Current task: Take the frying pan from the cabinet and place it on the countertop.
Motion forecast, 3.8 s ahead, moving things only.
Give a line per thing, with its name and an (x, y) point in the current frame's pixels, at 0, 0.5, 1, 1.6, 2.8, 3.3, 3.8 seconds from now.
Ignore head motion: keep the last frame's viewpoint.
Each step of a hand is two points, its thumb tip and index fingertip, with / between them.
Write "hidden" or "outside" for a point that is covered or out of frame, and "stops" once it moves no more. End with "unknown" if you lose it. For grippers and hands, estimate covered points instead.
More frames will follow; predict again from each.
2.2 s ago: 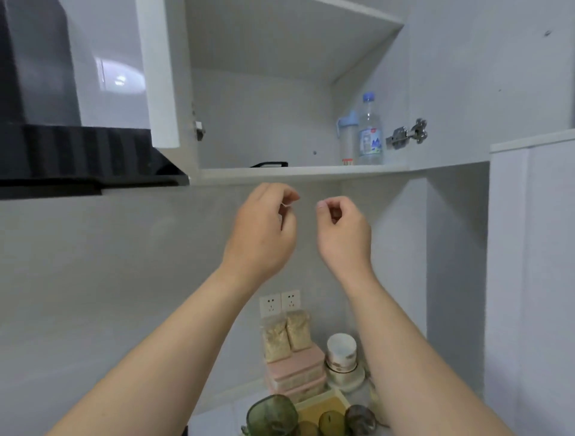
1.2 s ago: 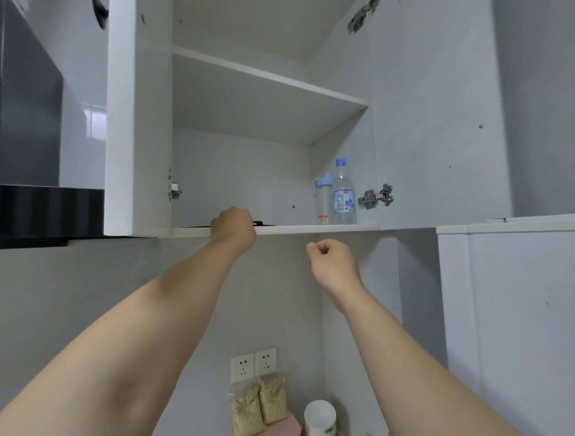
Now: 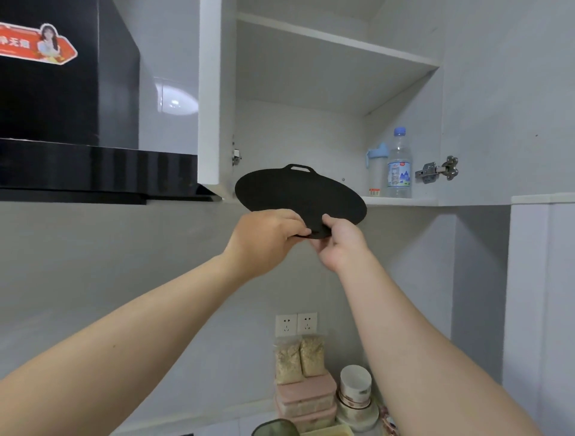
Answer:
black round frying pan: (300, 198) (326, 214) (344, 251) (336, 340) outside outside hidden
left hand: (304, 233)/(308, 232) (284, 232)/(291, 240) (297, 279)/(302, 270) (288, 372)/(294, 361) outside unknown
right hand: (318, 221)/(315, 216) (335, 246)/(337, 242) (360, 305)/(352, 299) (353, 400)/(347, 397) outside outside outside

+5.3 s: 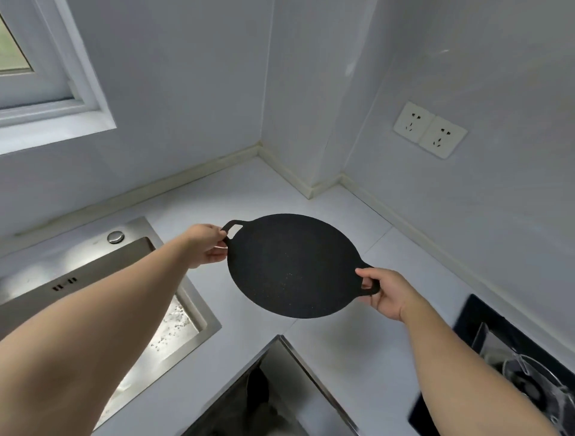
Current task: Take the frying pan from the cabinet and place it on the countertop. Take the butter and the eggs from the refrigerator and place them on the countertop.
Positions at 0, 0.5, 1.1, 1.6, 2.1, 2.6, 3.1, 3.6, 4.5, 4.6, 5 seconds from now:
black round frying pan: (295, 265) (278, 243) (260, 240) (261, 241) (271, 237) (271, 237) hidden hidden hidden hidden hidden
left hand: (223, 234)/(227, 237) (212, 241)/(214, 242) (196, 251)/(198, 251) (198, 246)/(191, 254) (261, 196)/(246, 206) outside unknown
right hand: (356, 276)/(354, 276) (327, 243)/(332, 248) (306, 236)/(312, 237) (304, 236)/(317, 230) (331, 206)/(327, 211) outside unknown

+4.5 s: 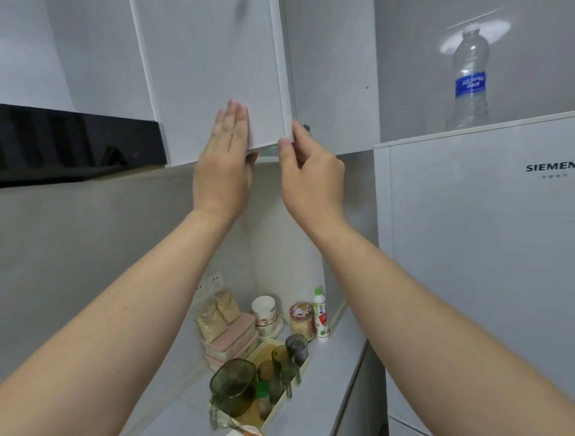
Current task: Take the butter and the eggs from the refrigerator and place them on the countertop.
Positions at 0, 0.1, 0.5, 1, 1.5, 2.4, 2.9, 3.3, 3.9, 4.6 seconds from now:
white cabinet door with black knob: (216, 58) (223, 72) (233, 104) (213, 108) (207, 115) (232, 109) stops
white cabinet door with black knob: (334, 63) (334, 63) (334, 63) (334, 63) (334, 63) (334, 63) (340, 123) (337, 117) (315, 114) (300, 113)
left hand: (246, 150)/(234, 107) (248, 142)/(244, 110) (255, 148)/(268, 132) (241, 157)/(249, 140) (236, 158)/(240, 145) (301, 159)/(302, 158) (297, 156)/(299, 155) (319, 151)/(331, 143) (294, 156)/(294, 148) (273, 162)/(269, 159)
right hand: (284, 139)/(291, 121) (289, 137)/(296, 122) (302, 148)/(301, 141) (269, 155)/(278, 148) (254, 157)/(257, 145) (333, 163)/(336, 163) (338, 152)/(336, 149) (330, 157)/(328, 148) (303, 156)/(301, 154) (288, 167)/(280, 158)

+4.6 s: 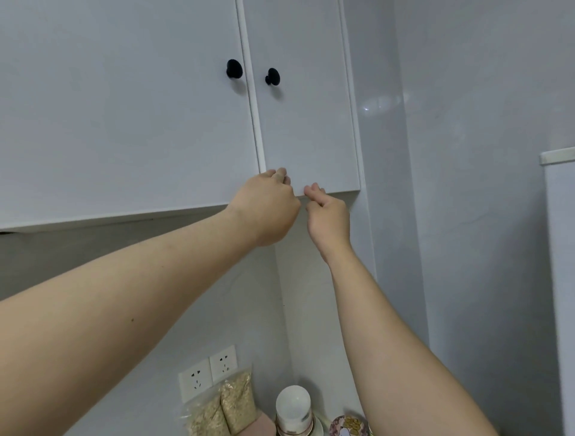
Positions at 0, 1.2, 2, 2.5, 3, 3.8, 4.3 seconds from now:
white cabinet door with black knob: (301, 81) (191, 250) (191, 250) (191, 250) (191, 250) hidden hidden
left hand: (281, 200)/(280, 193) outside/(334, 434) outside outside unknown
right hand: (314, 206)/(303, 190) (400, 412)/(388, 395) unknown

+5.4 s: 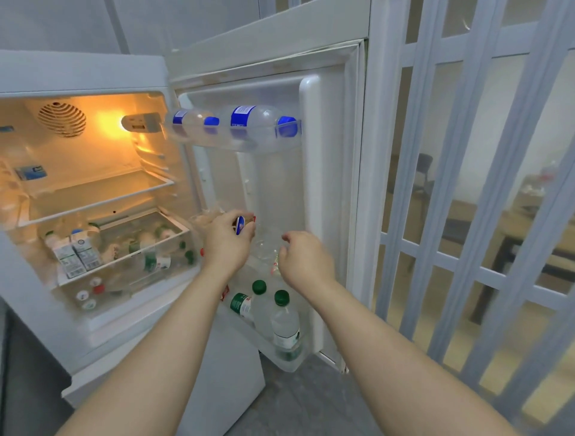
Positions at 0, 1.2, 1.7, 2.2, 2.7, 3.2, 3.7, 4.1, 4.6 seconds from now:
white upper refrigerator door: (283, 193) (283, 193) (283, 194) (242, 210) (123, 230) (83, 214) (76, 192) (52, 192) (167, 199)
small blue and gold butter pack: (239, 225) (247, 237) (268, 242) (254, 255) outside outside outside outside (226, 243)
small blue and gold butter pack: (278, 264) (339, 238) (377, 239) (325, 281) (182, 280) (87, 285) (56, 282) (68, 276) (250, 288)
left hand: (249, 221)/(251, 214) (247, 226)/(259, 232) (284, 234)/(286, 240) (274, 243)/(272, 250) (12, 263)/(13, 266) outside outside outside (237, 246)/(232, 236)
right hand: (290, 245)/(286, 238) (321, 228)/(332, 225) (368, 236)/(382, 211) (320, 291)/(292, 268) (175, 291)/(133, 269) (78, 285)/(44, 247) (47, 274)/(26, 235) (43, 266)/(25, 239) (269, 261)/(258, 280)

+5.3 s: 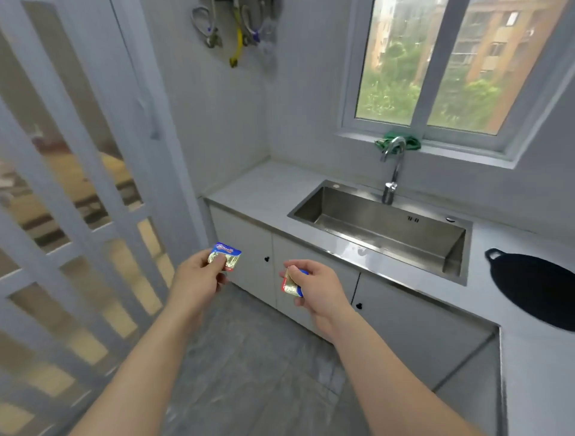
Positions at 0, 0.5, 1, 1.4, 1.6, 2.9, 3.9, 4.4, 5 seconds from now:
small blue and gold butter pack: (225, 256) (393, 228) (510, 270) outside outside outside outside hidden hidden
small blue and gold butter pack: (294, 283) (437, 264) (553, 315) outside outside outside outside outside hidden
left hand: (220, 259)/(232, 258) (390, 234)/(395, 229) (504, 267)/(513, 265) outside outside outside outside outside unknown
right hand: (292, 273)/(284, 268) (429, 263)/(434, 254) (563, 334)/(562, 328) outside outside outside outside outside unknown

